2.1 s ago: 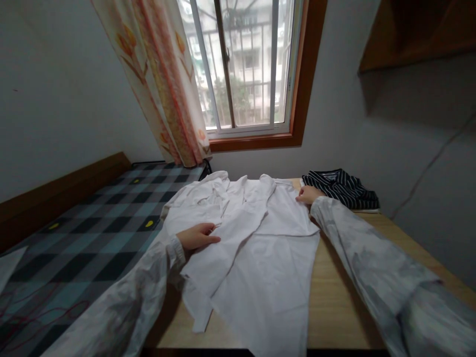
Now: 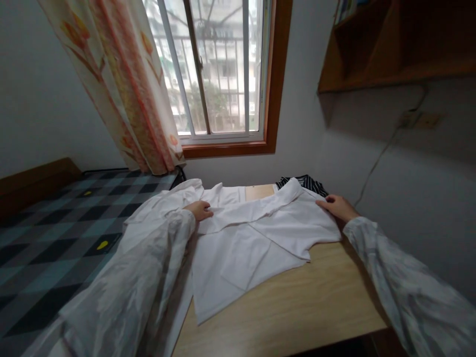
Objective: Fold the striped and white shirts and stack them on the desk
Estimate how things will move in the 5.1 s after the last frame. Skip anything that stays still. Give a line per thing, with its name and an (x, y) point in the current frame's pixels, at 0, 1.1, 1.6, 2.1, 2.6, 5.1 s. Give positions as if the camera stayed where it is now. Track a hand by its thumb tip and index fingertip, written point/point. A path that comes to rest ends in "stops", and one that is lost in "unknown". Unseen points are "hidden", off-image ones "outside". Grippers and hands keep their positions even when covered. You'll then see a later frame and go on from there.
white shirt: (257, 233) (262, 228) (263, 229) (264, 229) (267, 223) (265, 218)
left hand: (213, 214)/(207, 214) (214, 206)/(213, 200) (215, 290)/(225, 261) (214, 275)/(223, 273) (213, 245)/(211, 250) unknown
right hand: (316, 201)/(322, 204) (318, 190)/(323, 184) (331, 248)/(321, 237) (331, 245)/(324, 244) (328, 240)/(325, 244) (295, 215)/(294, 215)

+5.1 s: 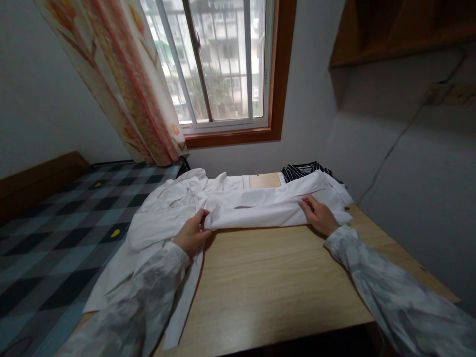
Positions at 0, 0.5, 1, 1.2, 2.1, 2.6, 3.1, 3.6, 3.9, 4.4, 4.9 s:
right hand: (301, 203)/(300, 203) (300, 207)/(300, 208) (301, 206)/(301, 208) (301, 207)/(301, 208) (297, 208)/(298, 211) (294, 203)/(292, 203) (287, 197)/(285, 196) (285, 210)/(290, 211) (287, 206)/(290, 206) (292, 211)/(291, 207) (323, 211)/(320, 204)

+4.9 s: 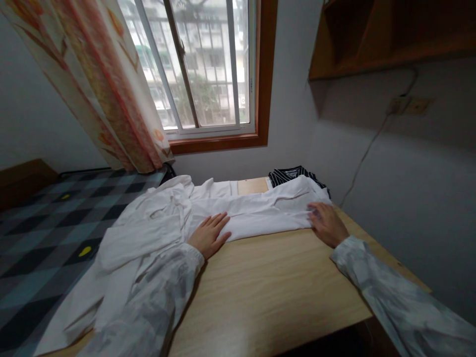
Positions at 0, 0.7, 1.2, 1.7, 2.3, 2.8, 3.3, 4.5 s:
white shirt: (260, 213) (260, 212) (265, 219) (270, 229) (270, 241) (266, 243) (269, 243) (264, 243)
left hand: (229, 233)/(231, 218) (217, 222)/(217, 217) (218, 228)/(213, 227) (222, 234)/(216, 233) (226, 244)/(219, 237) (227, 233)/(226, 223) (226, 232)/(225, 223) (206, 237)/(190, 244)
right hand: (310, 215)/(306, 208) (314, 208)/(325, 201) (328, 216)/(327, 220) unknown

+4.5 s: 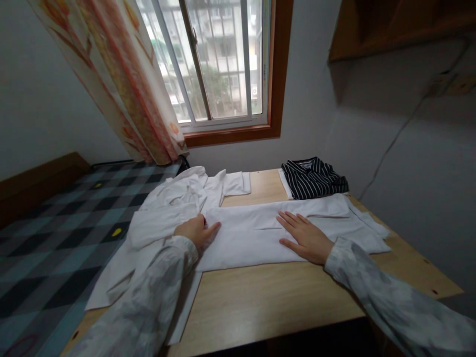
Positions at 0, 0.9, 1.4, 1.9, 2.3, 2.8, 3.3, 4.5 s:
white shirt: (275, 231) (278, 225) (278, 225) (299, 223) (298, 223) (297, 223) (298, 223) (291, 227)
left hand: (220, 223)/(205, 229) (215, 208)/(210, 213) (222, 206)/(215, 212) (268, 209)/(260, 208) (243, 242)/(251, 222) (238, 219)/(240, 215) (257, 211)/(245, 216) (242, 213)/(236, 206)
right hand: (281, 240)/(275, 219) (270, 235)/(269, 215) (272, 237)/(268, 216) (274, 231)/(271, 213) (274, 230)/(271, 210) (275, 231)/(271, 210) (274, 231)/(272, 211) (255, 211)/(260, 206)

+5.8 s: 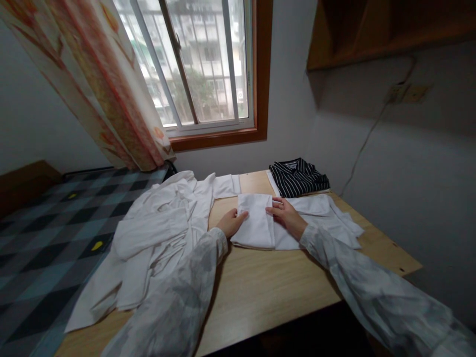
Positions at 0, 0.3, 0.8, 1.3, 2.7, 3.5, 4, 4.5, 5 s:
white shirt: (289, 222) (287, 221) (282, 221) (285, 223) (282, 227) (249, 217) (249, 221) (248, 220) (253, 221)
left hand: (248, 213)/(245, 218) (241, 213)/(239, 216) (237, 205)/(232, 216) (241, 213)/(232, 212) (236, 223)/(230, 212) (211, 204)/(207, 195) (219, 242)/(225, 219) (212, 233)/(226, 215) (227, 225)/(231, 212)
right hand: (265, 209)/(271, 200) (259, 218)/(264, 209) (259, 219)/(260, 209) (267, 221)/(268, 204) (256, 240)/(253, 217) (264, 216)/(268, 204) (245, 200)/(248, 198) (244, 193)/(245, 197) (252, 197)/(252, 193)

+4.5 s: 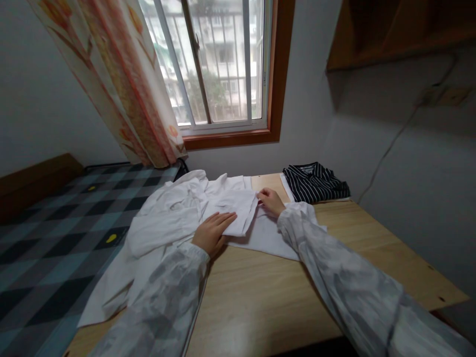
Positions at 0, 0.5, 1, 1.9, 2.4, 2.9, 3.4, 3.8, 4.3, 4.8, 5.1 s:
white shirt: (260, 224) (265, 225) (265, 225) (274, 245) (275, 239) (269, 238) (266, 236) (264, 234) (266, 234) (270, 236) (270, 236)
left hand: (224, 235)/(239, 217) (240, 228)/(244, 214) (232, 233)/(238, 218) (227, 208)/(226, 204) (253, 227)/(259, 214) (248, 234)/(249, 226) (243, 237)/(246, 235) (240, 235)/(241, 235) (244, 241)/(243, 236) (247, 249)/(250, 235) (251, 267)/(261, 237)
right hand: (257, 195)/(257, 199) (265, 199)/(265, 196) (250, 219)/(248, 205) (272, 208)/(274, 207) (286, 220)/(276, 207) (283, 231)/(273, 215) (256, 239)/(253, 234) (250, 237)/(246, 233) (262, 236)/(253, 236) (271, 237)/(267, 238) (267, 242)/(261, 240)

